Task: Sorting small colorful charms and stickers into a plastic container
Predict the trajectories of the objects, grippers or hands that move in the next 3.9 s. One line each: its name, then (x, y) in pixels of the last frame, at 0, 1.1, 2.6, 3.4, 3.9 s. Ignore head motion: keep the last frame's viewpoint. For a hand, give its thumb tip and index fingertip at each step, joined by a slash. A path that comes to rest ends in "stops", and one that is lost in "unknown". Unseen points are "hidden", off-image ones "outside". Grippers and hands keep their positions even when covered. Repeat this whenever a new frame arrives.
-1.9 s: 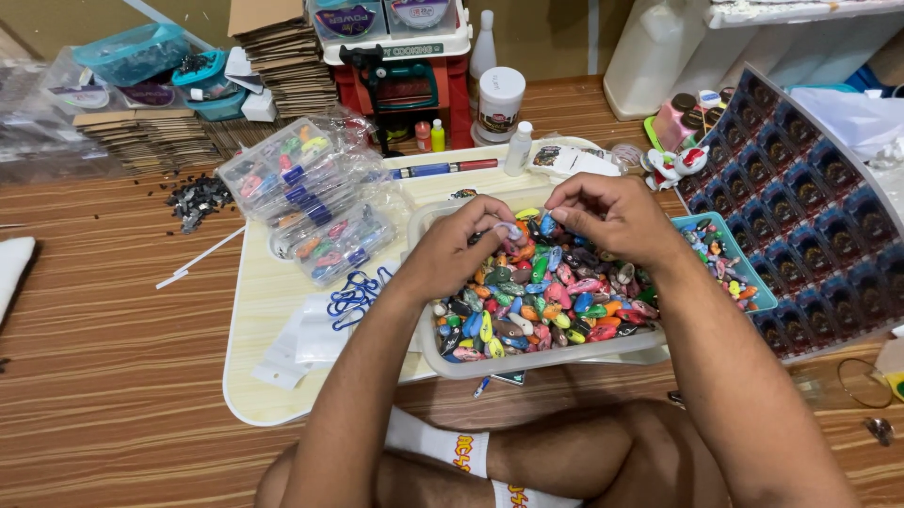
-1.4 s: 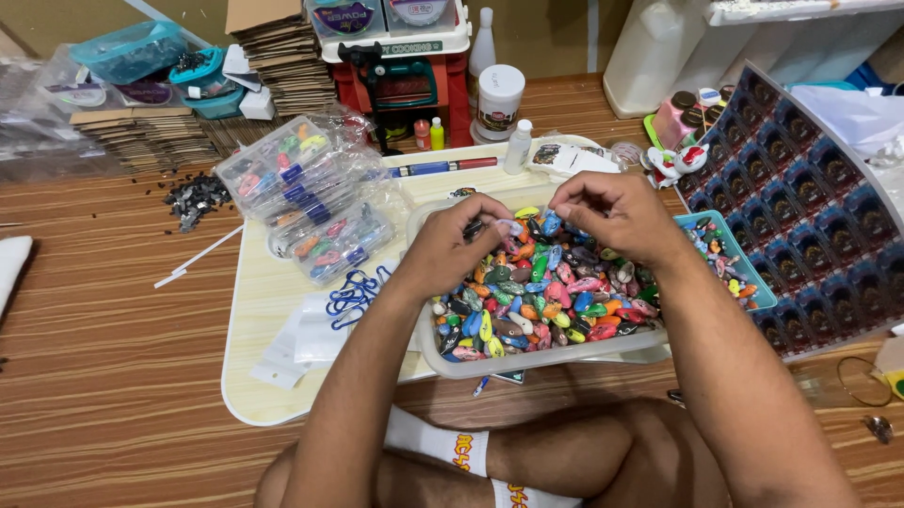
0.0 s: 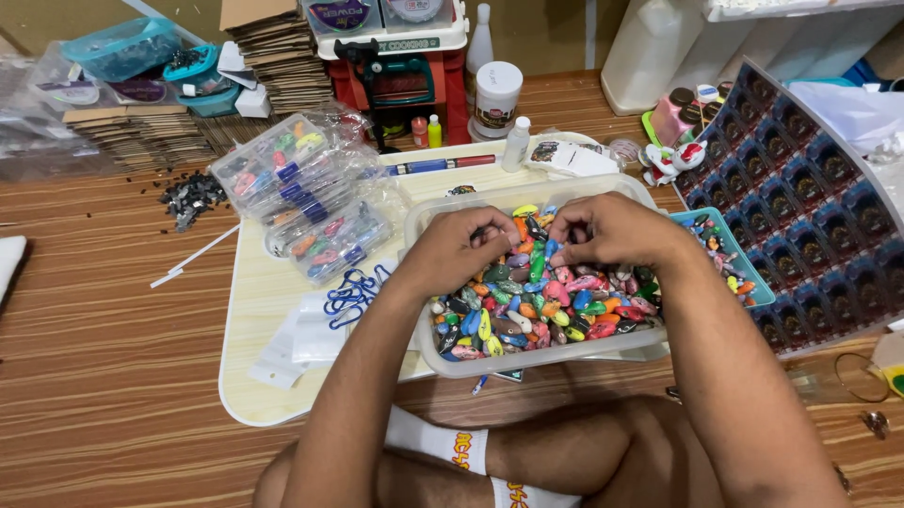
light blue charm: (552, 251) (525, 239) (499, 214) stops
left hand: (508, 246)/(514, 241) (508, 257)/(509, 245) (491, 218)/(510, 200) stops
right hand: (563, 268)/(564, 250) (546, 227)/(547, 222) (570, 219)/(564, 207) (589, 221)/(586, 215) (571, 220)/(569, 207)

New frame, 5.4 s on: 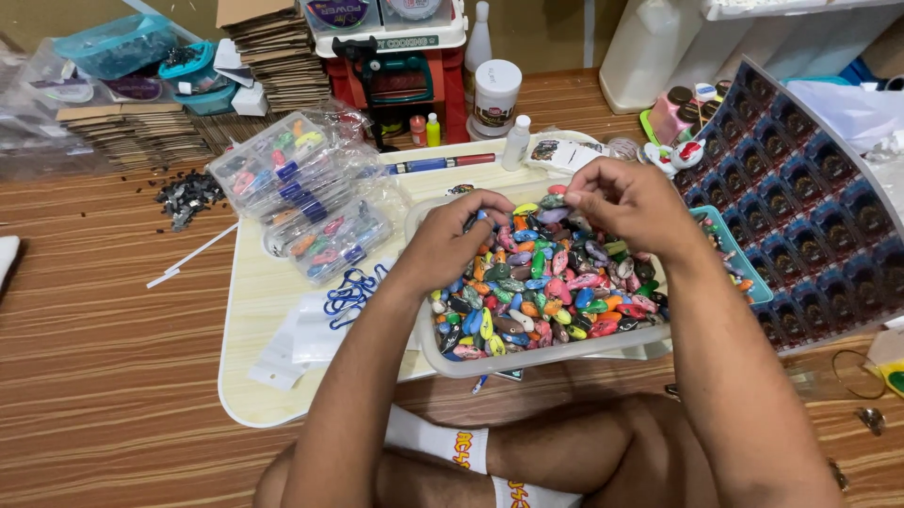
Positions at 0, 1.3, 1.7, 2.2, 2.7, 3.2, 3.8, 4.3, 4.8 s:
green speckled charm: (554, 202) (527, 212) (521, 211) (547, 201) (550, 197) (548, 189) (559, 184) (531, 212) (532, 207)
left hand: (487, 223)/(509, 211) (511, 230)/(517, 221) (509, 233)/(516, 223) (508, 240)/(513, 218) (510, 241)/(511, 220) (508, 245)/(510, 223) (511, 248)/(514, 227) (504, 217)/(520, 209) (475, 231)/(510, 195)
right hand: (575, 201)/(573, 197) (539, 223)/(530, 207) (540, 213)/(533, 203) (565, 199)/(558, 193) (564, 206)/(557, 179) (544, 224)/(543, 189) (555, 202)/(554, 180) (543, 220)/(540, 206) (545, 214)/(542, 199)

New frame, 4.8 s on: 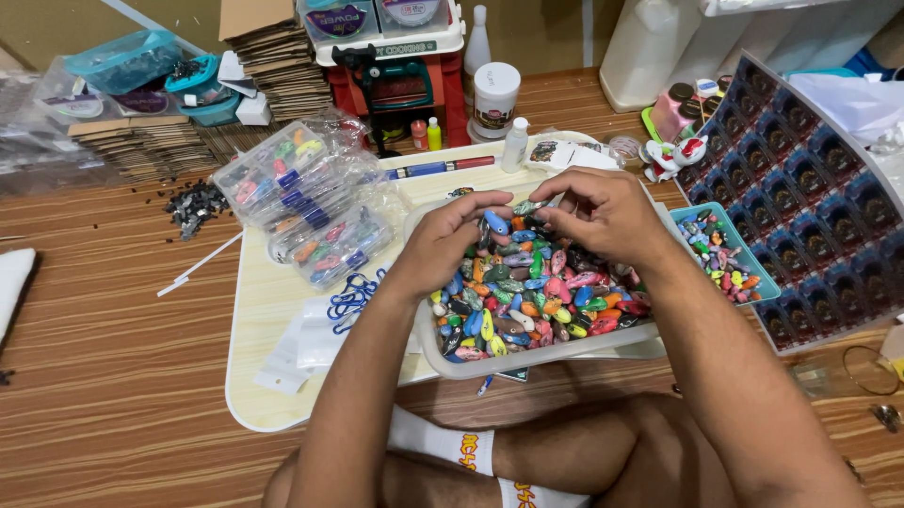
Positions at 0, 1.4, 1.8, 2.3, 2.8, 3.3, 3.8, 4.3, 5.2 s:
light blue charm: (496, 223) (464, 212) (443, 198) (435, 195) (428, 193) (420, 190) (418, 198) stops
green speckled charm: (528, 207) (491, 212) (468, 190) (436, 172) (432, 180) (439, 177) (438, 185) stops
left hand: (473, 233)/(507, 196) (476, 225)/(479, 195) (458, 205)/(457, 184) (421, 176)/(430, 154) (418, 176)/(417, 151) (401, 167)/(423, 154) (386, 172)/(420, 159) (372, 169)/(420, 158) (355, 170)/(419, 160)
right hand: (542, 214)/(538, 199) (537, 216)/(535, 202) (534, 216)/(529, 202) (536, 219)/(527, 207) (529, 229)/(518, 216) (522, 247)/(517, 234) (524, 227)/(514, 216) (501, 228)/(496, 216) (488, 290)/(479, 269)

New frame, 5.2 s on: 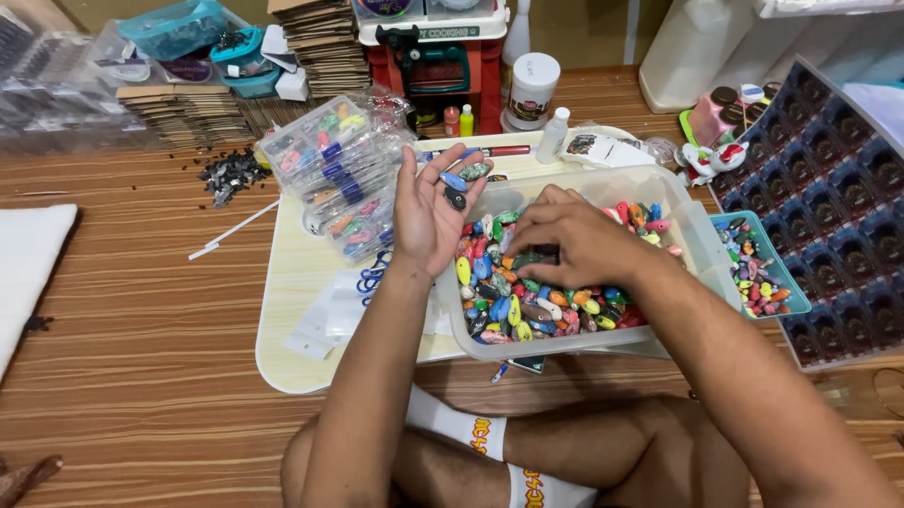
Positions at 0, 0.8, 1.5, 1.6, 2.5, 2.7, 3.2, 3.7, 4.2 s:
light blue charm: (453, 181) (454, 181) (462, 182) (465, 184) (492, 204) stops
green speckled charm: (475, 171) (477, 171) (484, 175) (488, 177) (515, 207) stops
black charm: (455, 198) (455, 197) (461, 200) (463, 202) (478, 220) stops
yellow speckled charm: hidden (514, 280) (542, 177) (543, 177) (531, 185) (528, 186) (521, 191) (518, 190) (513, 190)
left hand: (398, 149)/(460, 144) (400, 148)/(461, 143) (404, 144)/(471, 144) (408, 143)/(475, 146) (443, 141)/(524, 176) stops
right hand: (519, 276)/(512, 256) (524, 282)/(519, 281) (547, 187)/(549, 164) (549, 185)/(550, 163) (547, 189)/(548, 177) (545, 190)/(548, 179) (539, 196)/(541, 190) (551, 187)/(537, 182) (553, 192)/(545, 180)

